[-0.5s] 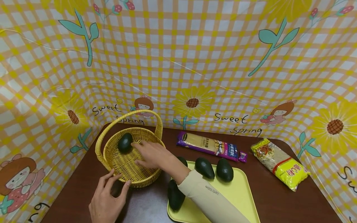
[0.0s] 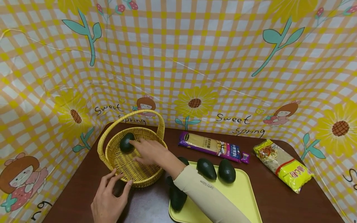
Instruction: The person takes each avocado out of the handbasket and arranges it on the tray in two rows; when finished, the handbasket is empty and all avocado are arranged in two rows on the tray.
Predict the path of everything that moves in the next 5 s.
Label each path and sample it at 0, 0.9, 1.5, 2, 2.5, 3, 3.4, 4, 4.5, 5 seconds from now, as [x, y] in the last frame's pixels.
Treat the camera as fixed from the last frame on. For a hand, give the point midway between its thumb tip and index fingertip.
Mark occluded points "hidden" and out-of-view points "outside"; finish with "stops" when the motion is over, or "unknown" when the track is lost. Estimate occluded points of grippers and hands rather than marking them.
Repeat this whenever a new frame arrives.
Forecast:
dark green avocado: [127, 143] [127, 143] [127, 143] [127, 143] [127, 143] [125, 147] [126, 148] [128, 149] [134, 149] [140, 152]
right hand: [141, 149] [139, 144] [137, 144] [138, 142] [135, 144] [133, 145] [134, 147] [136, 148] [141, 149] [147, 152]

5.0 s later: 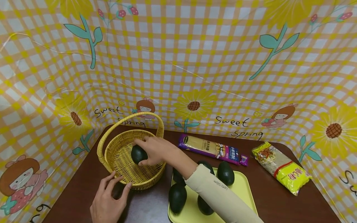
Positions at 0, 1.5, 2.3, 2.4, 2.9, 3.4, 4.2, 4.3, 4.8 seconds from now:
dark green avocado: [139, 154] [168, 163] [188, 169] [192, 169] [209, 173] [220, 179] [232, 193] [233, 195] [233, 201]
right hand: [146, 154] [172, 161] [195, 166] [197, 167] [214, 172] [223, 179] [236, 191] [236, 193] [236, 200]

